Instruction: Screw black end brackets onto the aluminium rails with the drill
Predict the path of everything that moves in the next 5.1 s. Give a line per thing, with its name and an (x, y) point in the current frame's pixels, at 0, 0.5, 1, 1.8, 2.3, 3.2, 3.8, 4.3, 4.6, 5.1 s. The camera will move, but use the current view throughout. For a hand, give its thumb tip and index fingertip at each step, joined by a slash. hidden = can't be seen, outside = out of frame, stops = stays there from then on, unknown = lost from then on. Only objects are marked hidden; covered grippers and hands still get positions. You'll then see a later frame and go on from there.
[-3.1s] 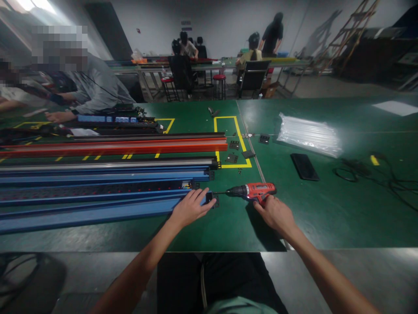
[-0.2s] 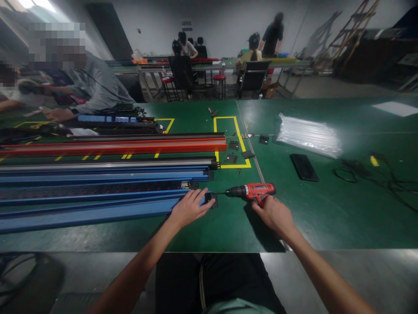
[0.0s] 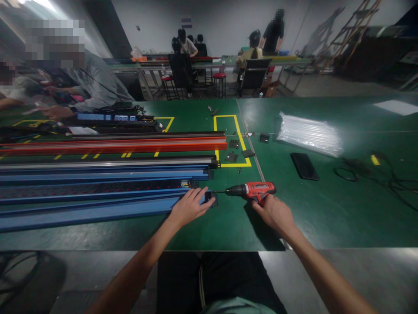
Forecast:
blue aluminium rail with black end bracket: (108, 210) (105, 211) (107, 210) (105, 211) (108, 211) (107, 210) (97, 214) (96, 212) (110, 209) (114, 209)

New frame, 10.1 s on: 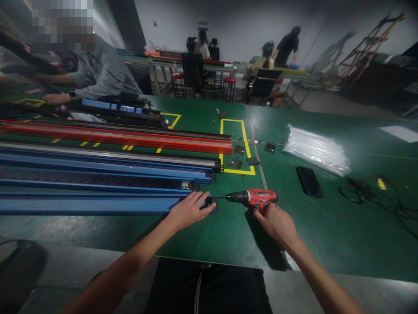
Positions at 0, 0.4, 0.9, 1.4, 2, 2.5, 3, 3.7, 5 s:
blue aluminium rail with black end bracket: (109, 204) (110, 205) (110, 205) (111, 205) (111, 205) (109, 205) (108, 205) (110, 205) (121, 202)

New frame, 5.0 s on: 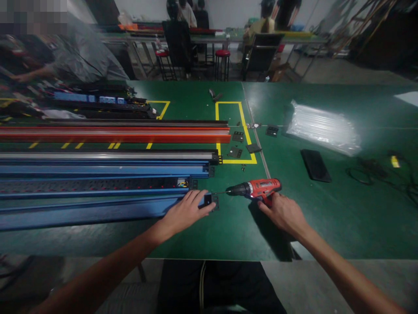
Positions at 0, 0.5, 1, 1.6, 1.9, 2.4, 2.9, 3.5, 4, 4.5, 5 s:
red cordless drill: (263, 188) (261, 188) (262, 188) (261, 188) (272, 193) (282, 201) (282, 203) (281, 203) (282, 203) (283, 203) (288, 204)
blue aluminium rail with black end bracket: (109, 211) (108, 211) (109, 210) (102, 213) (98, 216) (103, 220) (106, 224) (107, 224) (90, 227) (96, 228) (68, 228)
left hand: (205, 212)/(213, 204) (206, 211)/(215, 203) (206, 210)/(214, 201) (207, 209)/(215, 197) (207, 208)/(213, 196) (204, 208)/(212, 200) (209, 207)/(210, 194) (211, 211)/(210, 199) (208, 211)/(209, 200) (205, 206)/(206, 194) (204, 218)/(204, 196)
right hand: (259, 201)/(269, 203) (259, 201)/(269, 202) (259, 200)/(270, 202) (259, 204)/(267, 200) (273, 209)/(279, 206) (280, 216)/(287, 216) (277, 217)/(286, 215) (276, 218)/(287, 217) (276, 218)/(287, 216) (277, 217)/(286, 216) (280, 220)/(289, 215)

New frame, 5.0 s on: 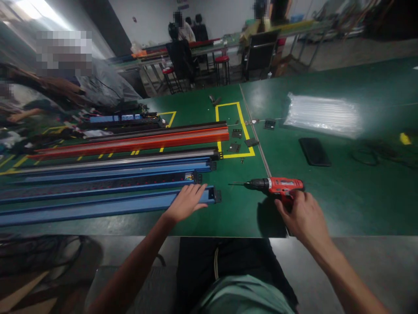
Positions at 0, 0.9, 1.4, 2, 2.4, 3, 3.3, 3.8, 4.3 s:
blue aluminium rail with black end bracket: (110, 207) (112, 211) (118, 210) (124, 208) (124, 208) (124, 209) (124, 208) (130, 207) (132, 207)
right hand: (275, 201)/(285, 197) (226, 221)/(219, 205) (225, 217)/(219, 206) (227, 221)/(222, 205) (229, 218)/(224, 204) (220, 207)/(228, 204) (219, 207)/(228, 204) (222, 208)/(227, 199) (223, 207)/(226, 198)

